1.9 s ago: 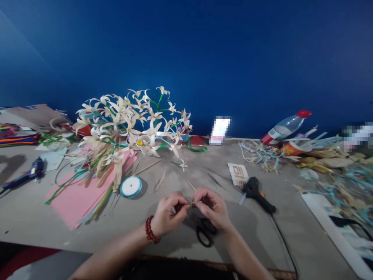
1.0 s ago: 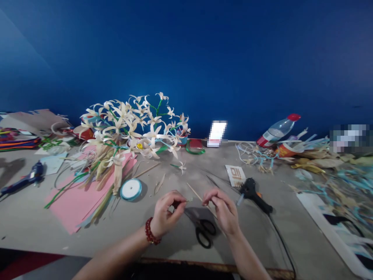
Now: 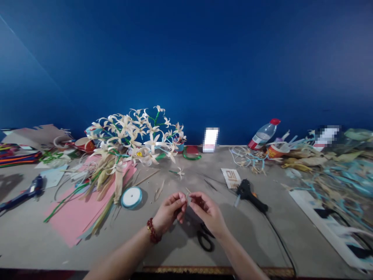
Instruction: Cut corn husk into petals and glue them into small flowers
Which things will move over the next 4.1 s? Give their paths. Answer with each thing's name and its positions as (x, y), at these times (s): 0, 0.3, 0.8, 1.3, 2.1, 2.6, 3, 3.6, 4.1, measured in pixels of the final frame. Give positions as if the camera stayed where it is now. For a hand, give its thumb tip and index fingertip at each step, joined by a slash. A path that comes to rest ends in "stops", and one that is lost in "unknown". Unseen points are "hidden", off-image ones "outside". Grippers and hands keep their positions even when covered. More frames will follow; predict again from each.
wooden skewer: (204, 208) (209, 212) (207, 208) (215, 215) (219, 187) stops
black-handled scissors: (203, 235) (203, 235) (203, 235) (203, 235) (206, 208) (216, 209) stops
left hand: (186, 198)/(184, 202) (188, 201)/(187, 204) (166, 168)/(166, 169) unknown
right hand: (191, 202)/(190, 197) (190, 205)/(190, 201) (198, 206)/(196, 208) (199, 209)/(197, 213) (203, 202)/(196, 199) (160, 185)/(155, 175) (163, 179)/(157, 173) (196, 172)/(191, 168) (192, 195)/(190, 195)

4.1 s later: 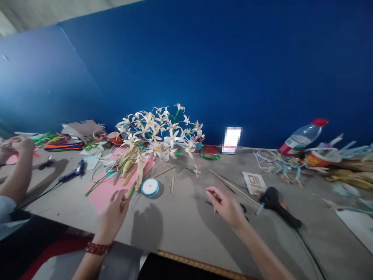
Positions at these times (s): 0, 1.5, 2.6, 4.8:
small corn husk flower: (196, 170) (195, 186) (194, 181) (195, 161)
left hand: (131, 199)/(131, 196) (197, 187)/(193, 188) (196, 187)/(198, 186) (194, 166)/(193, 164)
right hand: (207, 193)/(204, 194) (197, 190)/(194, 190) (198, 190)/(195, 193) (217, 180)/(212, 177)

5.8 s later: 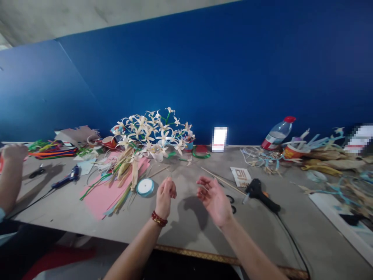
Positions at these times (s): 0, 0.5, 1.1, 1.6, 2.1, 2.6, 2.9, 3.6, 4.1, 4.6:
large dried corn husk: (135, 173) (135, 173) (135, 173) (135, 173) (102, 167) (186, 196) (194, 198) (189, 196) (185, 193) (186, 190)
left hand: (173, 178)/(175, 192) (192, 202)/(186, 218) (185, 234)/(178, 243) (125, 192)/(124, 187) (102, 179)/(110, 174) (178, 210)/(178, 211) (189, 213)/(188, 209) (191, 205)/(196, 213) (183, 197)/(194, 218) (185, 199)/(193, 212)
right hand: (214, 178)/(201, 178) (221, 196)/(202, 182) (225, 231)/(191, 227) (208, 210)/(205, 201) (214, 215)/(210, 209) (185, 216)/(183, 212) (192, 209)/(199, 219) (192, 199)/(196, 205) (193, 197)/(195, 198) (192, 196)/(194, 206)

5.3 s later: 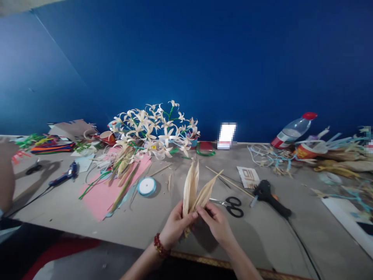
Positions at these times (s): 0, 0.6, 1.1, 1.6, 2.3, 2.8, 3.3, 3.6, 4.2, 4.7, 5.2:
large dried corn husk: (193, 198) (159, 192) (133, 188) stops
short corn husk piece: hidden hidden hidden (162, 199) (191, 217) (195, 221) (195, 221) (194, 214) (145, 178) (133, 183) (133, 183)
thin corn husk strip: hidden hidden hidden hidden hidden hidden hidden hidden (259, 191) (213, 205) (214, 210)
right hand: (198, 206)/(197, 212) (194, 214)/(196, 220) (198, 219)/(200, 225) (189, 217)/(190, 221) (194, 223)/(197, 226) (199, 230)/(202, 228) (199, 228)/(203, 230) (200, 224)/(202, 227) (250, 198)/(249, 202) (211, 211)/(210, 216) (211, 211)/(210, 213)

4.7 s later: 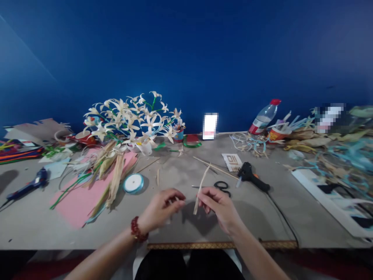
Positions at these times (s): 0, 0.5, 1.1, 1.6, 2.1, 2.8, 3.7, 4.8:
wooden skewer: (216, 168) (216, 168) (216, 168) (216, 168) (217, 166) (208, 171) (190, 184) (190, 185)
thin corn husk strip: (200, 187) (201, 192) (203, 186) (200, 177) (197, 171) (192, 169) (203, 176) (203, 176)
left hand: (180, 198)/(180, 198) (199, 198)/(198, 205) (194, 190)/(193, 198) (191, 186)/(188, 193) (191, 184)/(190, 190) (187, 181)/(186, 186) (188, 184)/(187, 189) (187, 187)/(187, 191)
right hand: (199, 193)/(199, 199) (199, 194)/(198, 196) (196, 188)/(197, 190) (215, 178)/(213, 184) (222, 170)/(221, 172) (203, 168)/(202, 169) (189, 183)/(195, 197) (189, 186)/(190, 198)

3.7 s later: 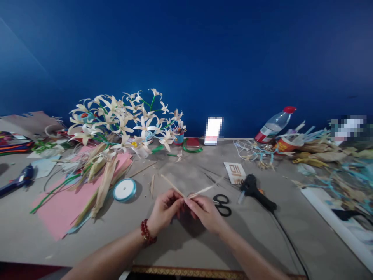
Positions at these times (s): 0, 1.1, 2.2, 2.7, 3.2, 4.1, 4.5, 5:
thin corn husk strip: (203, 190) (202, 190) (193, 192) (188, 202) (187, 192) (187, 203) (192, 197) (189, 198)
left hand: (184, 198)/(183, 204) (183, 202)/(183, 206) (186, 200)/(185, 205) (184, 204)/(184, 209) (183, 204)/(183, 209) (181, 200)/(180, 205) (186, 208)/(188, 204) (182, 204)/(184, 206)
right hand: (186, 197)/(191, 214) (185, 202)/(185, 214) (189, 199)/(192, 216) (190, 202)/(196, 220) (186, 203)/(188, 217) unknown

